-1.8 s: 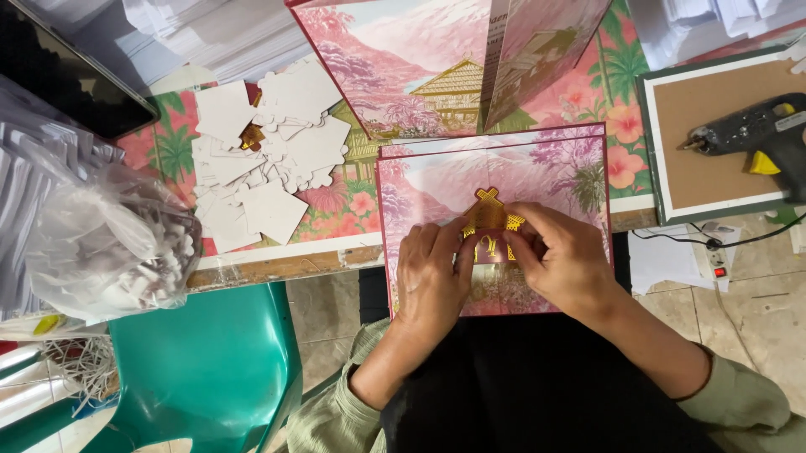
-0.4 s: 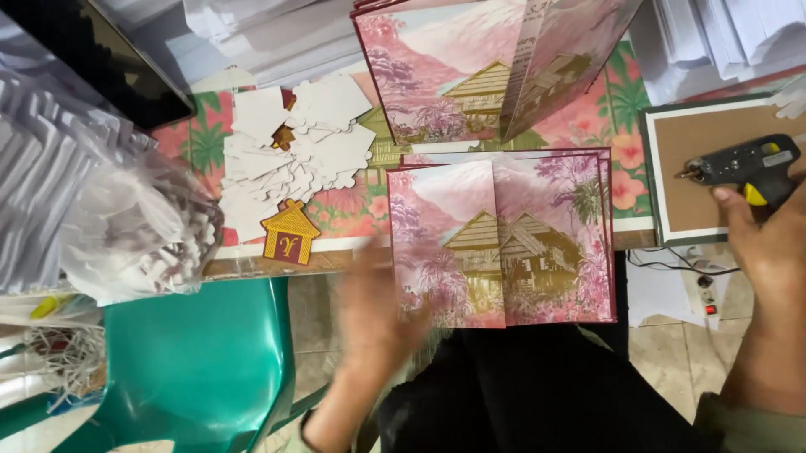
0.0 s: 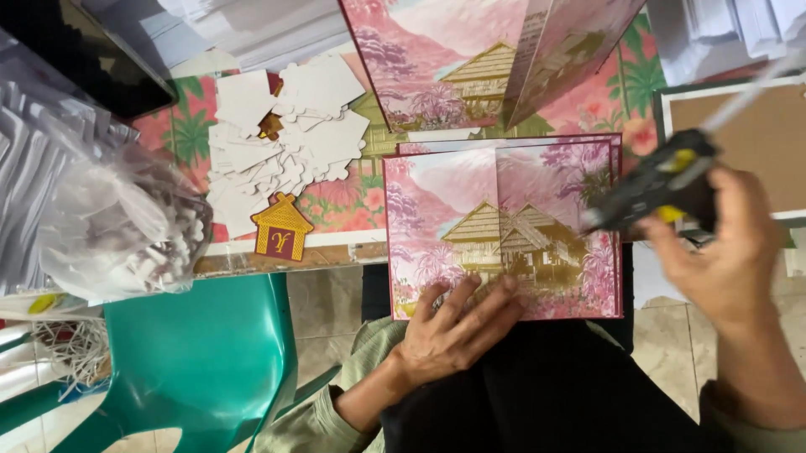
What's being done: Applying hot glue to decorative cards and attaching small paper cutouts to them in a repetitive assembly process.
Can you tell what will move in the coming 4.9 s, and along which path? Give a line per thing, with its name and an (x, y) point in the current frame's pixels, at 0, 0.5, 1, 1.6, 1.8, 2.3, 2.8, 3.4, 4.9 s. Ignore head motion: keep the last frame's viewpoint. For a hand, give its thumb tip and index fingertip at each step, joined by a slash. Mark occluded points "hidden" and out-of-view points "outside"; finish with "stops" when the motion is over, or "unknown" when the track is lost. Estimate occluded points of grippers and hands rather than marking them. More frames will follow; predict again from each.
black hot glue gun: (661, 182) (587, 185) (557, 185) (527, 175) (530, 190) (683, 139) (768, 157) stops
gold house-shaped paper cutout: (281, 229) (281, 229) (281, 229) (281, 229) (281, 229) (276, 225) (460, 230) (528, 235) (502, 225)
left hand: (506, 320)/(518, 302) (498, 301)/(506, 292) (488, 318)/(499, 297) (495, 311)/(504, 298) (494, 312)/(499, 300) (301, 244)/(260, 239) (427, 263)/(409, 239) (514, 266)/(481, 225) (515, 264)/(506, 221)
right hand: (654, 210)/(705, 170) (583, 218)/(614, 171) (557, 213)/(589, 168) (550, 180)/(568, 160) (555, 185)/(570, 167) (681, 170)/(729, 151) (596, 225)/(599, 188) (559, 234)/(556, 220) (555, 33)/outside

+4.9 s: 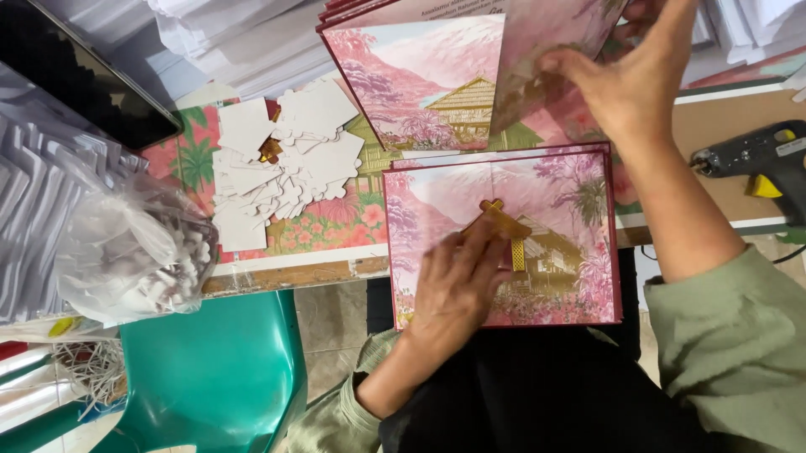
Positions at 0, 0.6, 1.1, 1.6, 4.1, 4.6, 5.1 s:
black hot glue gun: (761, 156) (761, 156) (761, 156) (750, 156) (718, 165) stops
pink gatefold card: (489, 78) (515, 69) (546, 198) (494, 253) (506, 252) stops
gold house-shaped paper cutout: hidden hidden hidden hidden hidden (297, 205) (395, 227)
left hand: (514, 273)/(502, 231) (522, 273)/(477, 206) (394, 265)/(345, 198) (445, 273)/(391, 228) (308, 206)/(331, 202) (331, 228)/(317, 224) (365, 262)/(374, 258)
right hand: (541, 48)/outside (575, 14)/(639, 4) (669, 204)/(681, 185) (728, 189)/(777, 159) unknown

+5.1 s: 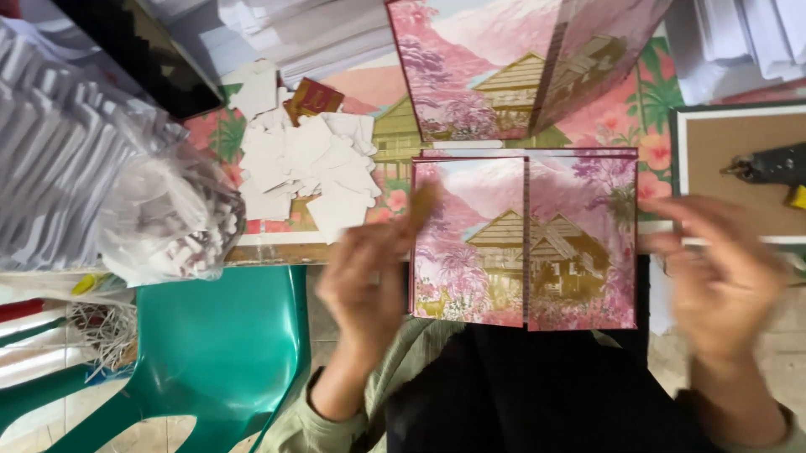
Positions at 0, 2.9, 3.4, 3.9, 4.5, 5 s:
black hot glue gun: (778, 167) (778, 167) (577, 218) (545, 199) (665, 166) (776, 180)
pink gatefold card: (535, 69) (535, 69) (520, 246) stops
gold house-shaped paper cutout: (338, 211) (338, 211) (338, 211) (338, 211) (338, 211) (304, 203)
left hand: (391, 238)/(400, 235) (536, 446)/(507, 445) (514, 325)/(528, 319) (510, 327)/(524, 321) (393, 230)/(362, 213) (315, 219)/(318, 201)

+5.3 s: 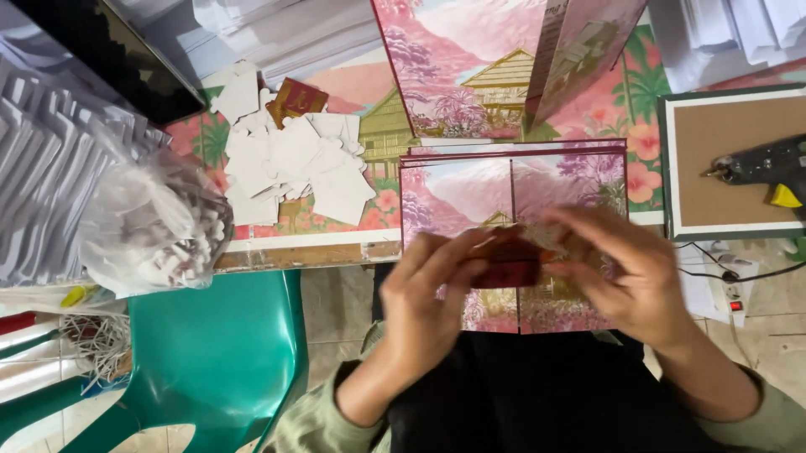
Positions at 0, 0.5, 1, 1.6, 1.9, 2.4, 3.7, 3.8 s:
black hot glue gun: (771, 167) (771, 167) (771, 167) (771, 167) (771, 167) (771, 167) (656, 213) (579, 234)
pink gatefold card: (523, 65) (523, 65) (523, 65) (556, 59) (512, 241) (418, 182) (519, 245) (516, 246)
gold house-shaped paper cutout: (508, 255) (513, 241) (513, 239) (500, 268) (500, 268) (500, 268) hidden hidden
left hand: (466, 255)/(472, 233) (493, 234)/(487, 226) (500, 242)/(491, 216) (478, 370)/(338, 295) (422, 249)/(376, 199) (321, 233)/(276, 197) (503, 333)/(520, 308) (501, 334)/(524, 317)
right hand: (558, 261)/(557, 217) (531, 246)/(525, 221) (549, 187)/(558, 175) (686, 6)/outside (680, 211)/(702, 194) (720, 213)/(790, 161) (661, 234)/(706, 201) (603, 242)/(622, 219)

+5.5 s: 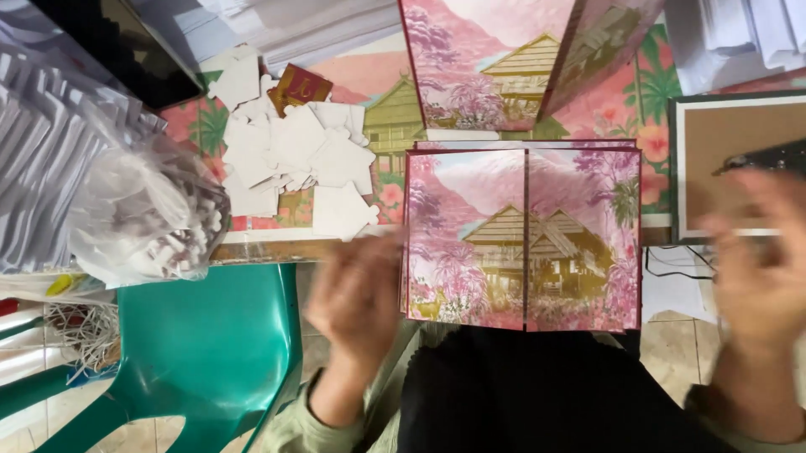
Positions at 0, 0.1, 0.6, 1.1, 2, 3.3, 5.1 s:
black hot glue gun: (776, 161) (776, 161) (776, 161) (776, 161) (776, 161) (792, 169) (805, 175)
pink gatefold card: (535, 63) (535, 63) (535, 63) (535, 63) (535, 63) (521, 243) (524, 241)
gold house-shaped paper cutout: hidden (506, 249) (521, 243) (516, 242) (496, 251) hidden hidden
left hand: (393, 242)/(385, 232) (471, 264)/(463, 241) (495, 249)/(493, 227) (501, 250)/(495, 229) (417, 192)/(423, 142) (431, 233)/(400, 195) (322, 240)/(329, 224)

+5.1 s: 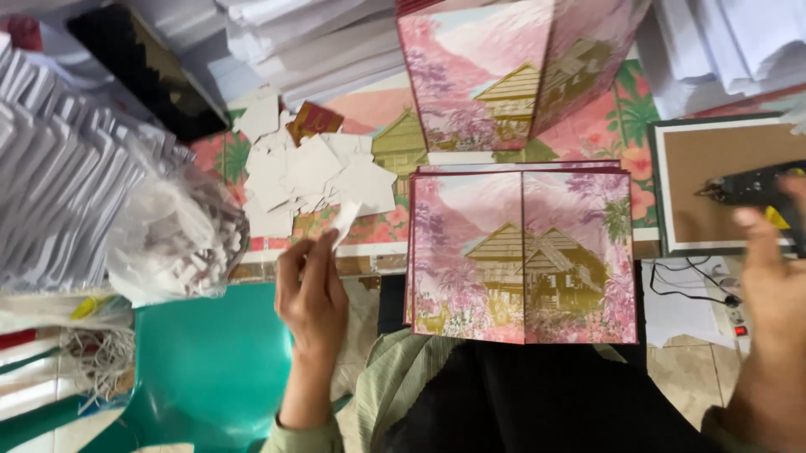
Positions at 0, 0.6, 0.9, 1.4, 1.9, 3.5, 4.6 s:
black hot glue gun: (762, 187) (762, 187) (762, 187) (762, 187) (762, 187) (743, 185) (562, 200)
pink gatefold card: (529, 76) (529, 76) (529, 76) (529, 76) (529, 76) (506, 257) (512, 251)
gold house-shaped paper cutout: (343, 223) (553, 239) (529, 246) (523, 248) (524, 247) hidden hidden
left hand: (333, 249)/(340, 234) (459, 236)/(466, 210) (492, 245)/(484, 244) (503, 249)/(482, 254) (489, 233)/(489, 212) (520, 342)/(529, 309) (419, 233)/(427, 235)
right hand: (723, 206)/(739, 193) (575, 249)/(580, 221) (553, 256)/(555, 233) (545, 250)/(546, 231) (568, 179)/(578, 161) (699, 229)/(758, 183) (603, 188)/(613, 188)

